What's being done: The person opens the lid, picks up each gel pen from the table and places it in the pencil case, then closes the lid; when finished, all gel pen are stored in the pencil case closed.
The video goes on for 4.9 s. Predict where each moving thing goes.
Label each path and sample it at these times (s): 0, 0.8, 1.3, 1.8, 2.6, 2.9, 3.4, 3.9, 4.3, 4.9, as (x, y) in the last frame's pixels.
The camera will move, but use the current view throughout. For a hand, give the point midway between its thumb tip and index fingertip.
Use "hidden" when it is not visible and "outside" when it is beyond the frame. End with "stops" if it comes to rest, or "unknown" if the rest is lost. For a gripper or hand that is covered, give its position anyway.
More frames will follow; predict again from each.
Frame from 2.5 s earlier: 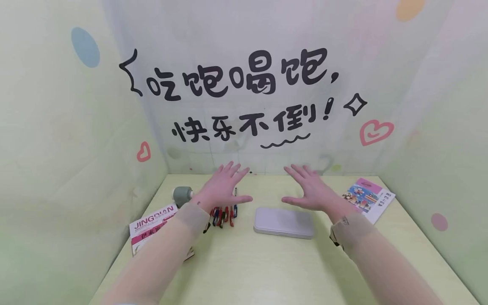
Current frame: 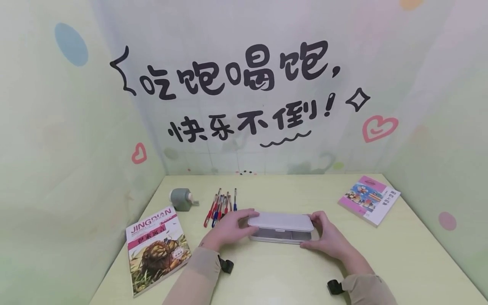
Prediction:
lavender pencil case: (281, 228) (279, 224) (278, 217) stops
red gel pen: (210, 212) (210, 212) hidden hidden (231, 195) (251, 201) (281, 218) (277, 226) stops
left hand: (260, 223) (251, 207) (212, 209) (206, 220) (226, 209) (243, 212) (263, 224) stops

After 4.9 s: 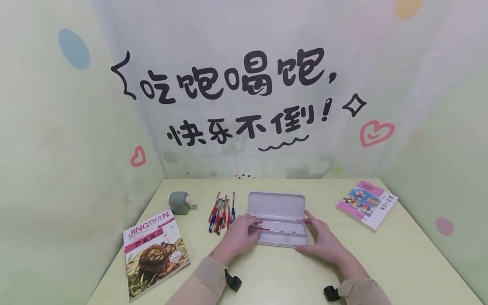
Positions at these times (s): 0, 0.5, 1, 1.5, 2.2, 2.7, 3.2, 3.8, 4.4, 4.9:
red gel pen: (215, 207) (215, 207) (215, 207) (215, 207) (215, 207) (215, 203) (237, 196) (266, 215) (271, 227) (274, 228)
left hand: (262, 228) (220, 209) (212, 217) (212, 222) (213, 225) (211, 217) (230, 211) (255, 223) (259, 229) (259, 229)

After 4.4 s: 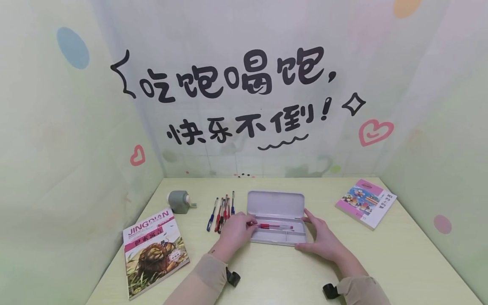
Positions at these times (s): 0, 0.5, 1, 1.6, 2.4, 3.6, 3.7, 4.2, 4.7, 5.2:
blue gel pen: (213, 214) (213, 214) (213, 214) (213, 214) (213, 214) (218, 206) (221, 204) (241, 204) (265, 215) (272, 227)
left hand: (259, 228) (259, 228) (258, 225) (226, 212) (211, 216) (216, 214) (219, 213) (237, 211) (257, 221) (263, 229)

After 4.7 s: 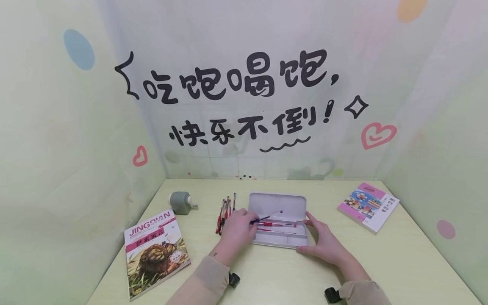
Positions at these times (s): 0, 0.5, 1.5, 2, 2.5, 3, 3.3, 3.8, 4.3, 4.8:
blue gel pen: (266, 217) (273, 229) (272, 228) stops
left hand: (259, 223) (265, 231) (265, 230) (258, 224) (246, 217) (229, 213) (223, 214) (220, 215) (215, 218) (215, 223)

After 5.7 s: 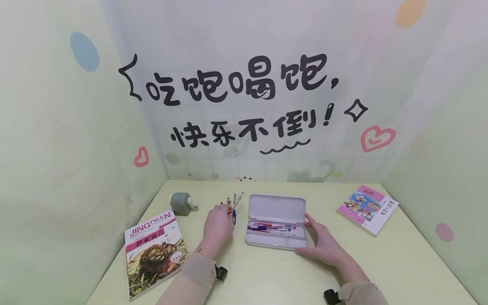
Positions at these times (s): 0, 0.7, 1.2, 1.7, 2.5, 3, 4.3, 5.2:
red gel pen: (234, 206) (262, 216) (273, 227) (272, 229) (267, 229) stops
left hand: (232, 214) (256, 221) (266, 230) (266, 231) (255, 221) (237, 213) (223, 215) (220, 219)

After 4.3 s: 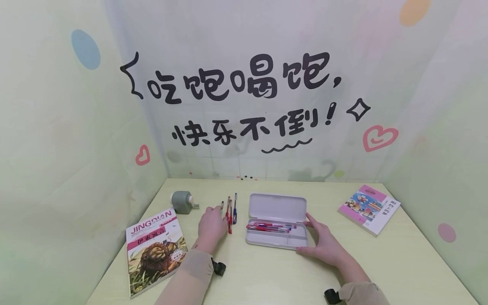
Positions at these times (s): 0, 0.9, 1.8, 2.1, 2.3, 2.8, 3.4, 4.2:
black gel pen: (221, 211) (222, 211) (238, 205) (245, 205) (252, 206) (267, 219) (275, 227) (272, 229)
left hand: (224, 213) (221, 218) (237, 210) (244, 211) (249, 212) (263, 223) (272, 229) (236, 211)

